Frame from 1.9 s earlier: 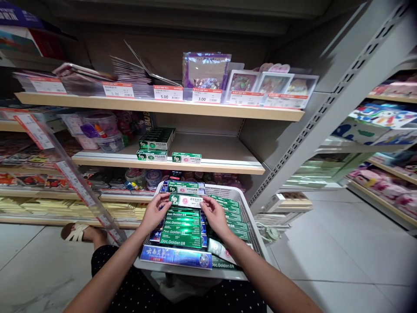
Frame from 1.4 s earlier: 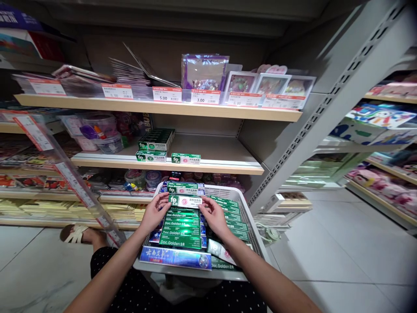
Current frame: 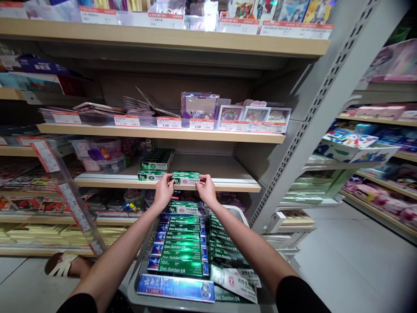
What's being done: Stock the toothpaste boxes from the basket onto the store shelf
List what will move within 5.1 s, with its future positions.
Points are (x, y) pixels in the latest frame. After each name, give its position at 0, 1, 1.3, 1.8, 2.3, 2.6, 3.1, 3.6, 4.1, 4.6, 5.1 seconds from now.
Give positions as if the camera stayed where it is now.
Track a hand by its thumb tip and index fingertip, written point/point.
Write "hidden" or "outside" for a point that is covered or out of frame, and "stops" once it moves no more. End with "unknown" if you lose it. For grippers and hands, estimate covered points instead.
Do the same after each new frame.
green toothpaste box with pink emblem: (183, 209) (183, 209) (183, 209) (183, 209) (183, 208) (183, 211) (184, 214) (184, 214) (185, 202) (186, 181) (187, 177)
left hand: (174, 180)/(174, 175) (177, 183)/(174, 172) (168, 196)/(167, 186) (165, 214)/(165, 205) (170, 219)/(169, 205) (170, 218)/(170, 205) (172, 218)/(172, 206) (171, 217)/(169, 207) (173, 203)/(170, 196) (176, 181)/(173, 177) (177, 176)/(175, 173)
right hand: (197, 181)/(199, 178) (197, 179)/(201, 175) (202, 194)/(206, 188) (204, 213)/(207, 207) (198, 219)/(198, 208) (198, 219)/(198, 210) (199, 219)/(201, 214) (198, 219)/(200, 214) (196, 206)/(201, 201) (198, 184)/(201, 181) (197, 179)/(200, 175)

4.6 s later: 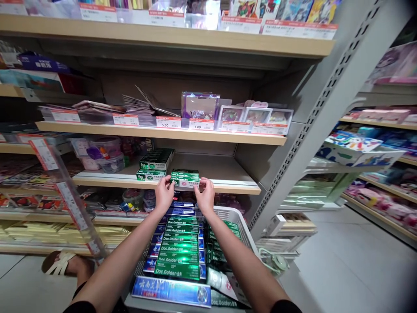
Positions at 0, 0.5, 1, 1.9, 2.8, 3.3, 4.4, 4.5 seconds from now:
green Doc.Golden toothpaste box: (182, 221) (182, 221) (182, 221) (180, 222) (181, 224) (162, 197) (151, 167) (151, 167)
left hand: (174, 181)/(172, 177) (175, 177)/(174, 173) (174, 186)/(172, 175) (167, 229)/(167, 216) (165, 226)/(164, 217) (151, 198)/(147, 193) (142, 166)/(139, 163) (142, 167)/(139, 163)
right hand: (196, 185)/(199, 182) (196, 179)/(199, 176) (200, 184)/(203, 178) (196, 231)/(196, 219) (195, 229)/(198, 222) (176, 200)/(180, 193) (164, 169)/(164, 165) (164, 169)/(164, 165)

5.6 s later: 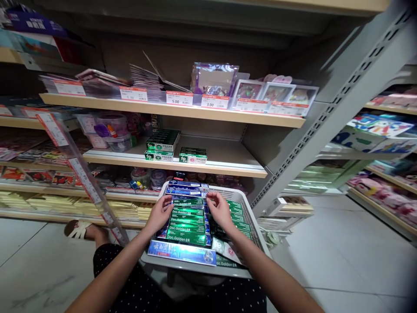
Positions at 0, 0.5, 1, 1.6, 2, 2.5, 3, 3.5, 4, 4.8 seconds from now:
green Doc.Golden toothpaste box: (188, 201) (188, 201) (188, 199) (187, 203) (187, 205) (175, 178) (157, 151) (160, 148) stops
left hand: (174, 203)/(172, 197) (176, 206)/(174, 203) (176, 207)/(173, 196) (172, 202)/(169, 200) (172, 202)/(169, 200) (160, 177)/(157, 175) (147, 149)/(144, 147) (149, 146)/(147, 144) (147, 146)/(144, 142) (166, 200)/(167, 191)
right hand: (207, 198)/(207, 195) (206, 208)/(202, 201) (202, 206)/(202, 198) (201, 205)/(202, 200) (200, 207)/(200, 198) (186, 181)/(187, 173) (171, 152)/(172, 147) (172, 149)/(173, 145) (173, 147)/(176, 141) (196, 211)/(193, 197)

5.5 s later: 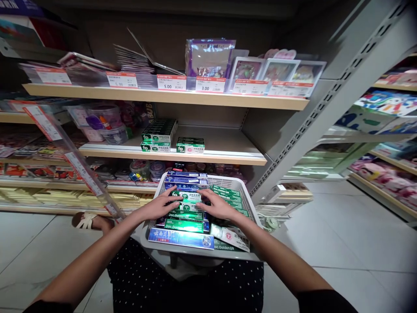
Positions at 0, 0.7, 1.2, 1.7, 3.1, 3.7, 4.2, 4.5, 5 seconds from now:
green Doc.Golden toothpaste box: (186, 197) (188, 193) (188, 194) (180, 180) (156, 140) stops
left hand: (178, 206)/(184, 199) (175, 194)/(171, 190) (175, 193)/(173, 190) (166, 179)/(162, 177) (145, 137)/(140, 137) (156, 174)/(158, 170) (173, 202)/(178, 195) (174, 201)/(177, 195) (175, 197)/(173, 195)
right hand: (198, 205)/(195, 191) (200, 194)/(202, 191) (200, 195)/(202, 191) (192, 181)/(195, 177) (169, 139)/(170, 137) (193, 169)/(191, 166) (204, 205)/(198, 197) (203, 202)/(200, 197) (203, 199)/(202, 197)

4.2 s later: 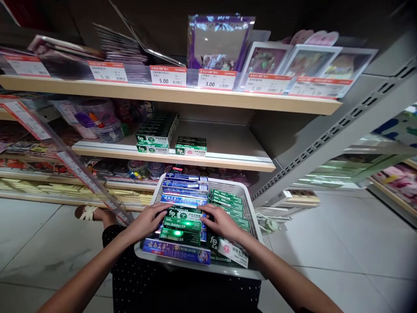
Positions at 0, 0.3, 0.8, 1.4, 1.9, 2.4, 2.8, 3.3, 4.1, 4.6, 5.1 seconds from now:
green Doc.Golden toothpaste box: (184, 214) (184, 212) (184, 209) (184, 210) (180, 201) (151, 144) (152, 142) stops
green Doc.Golden toothpaste box: (182, 224) (182, 224) (182, 224) (182, 224) (182, 224) (182, 224) (182, 224) (182, 224) (182, 224) (183, 215) (182, 214)
left hand: (168, 213)/(175, 205) (170, 211)/(174, 202) (171, 207)/(170, 203) (170, 209)/(168, 204) (165, 199)/(163, 194) (137, 141)/(135, 137) (138, 139)/(135, 134) (140, 138)/(136, 132) (166, 239)/(175, 230) (170, 219)/(176, 206) (170, 217)/(171, 204)
right hand: (202, 218)/(196, 208) (201, 213)/(199, 205) (201, 210)/(200, 205) (201, 212)/(199, 205) (194, 203)/(197, 196) (164, 144)/(166, 140) (166, 143)/(167, 138) (166, 141)/(169, 135) (194, 246)/(183, 228) (194, 222)/(191, 212) (195, 220)/(195, 208)

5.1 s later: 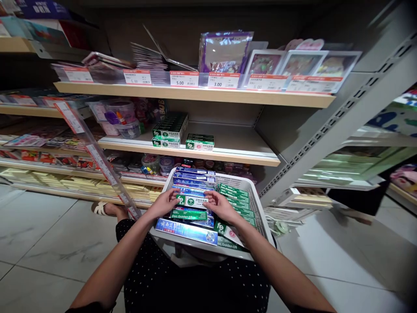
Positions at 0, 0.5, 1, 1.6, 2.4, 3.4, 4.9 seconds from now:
green Doc.Golden toothpaste box: (192, 201) (191, 196) (169, 143) (165, 137) (167, 135) stops
green Doc.Golden toothpaste box: (189, 215) (189, 215) (189, 215) (189, 215) (189, 215) (189, 213) (186, 189)
left hand: (181, 200)/(182, 191) (179, 195)/(177, 187) (157, 141)/(153, 137) (154, 135)/(152, 131) (157, 132)/(155, 128) (177, 214)/(184, 209) (171, 185)/(170, 183)
right hand: (204, 204)/(204, 195) (203, 199)/(208, 194) (179, 144)/(185, 141) (177, 138)/(179, 135) (179, 135)/(179, 134) (206, 222)/(200, 210) (199, 190)/(202, 184)

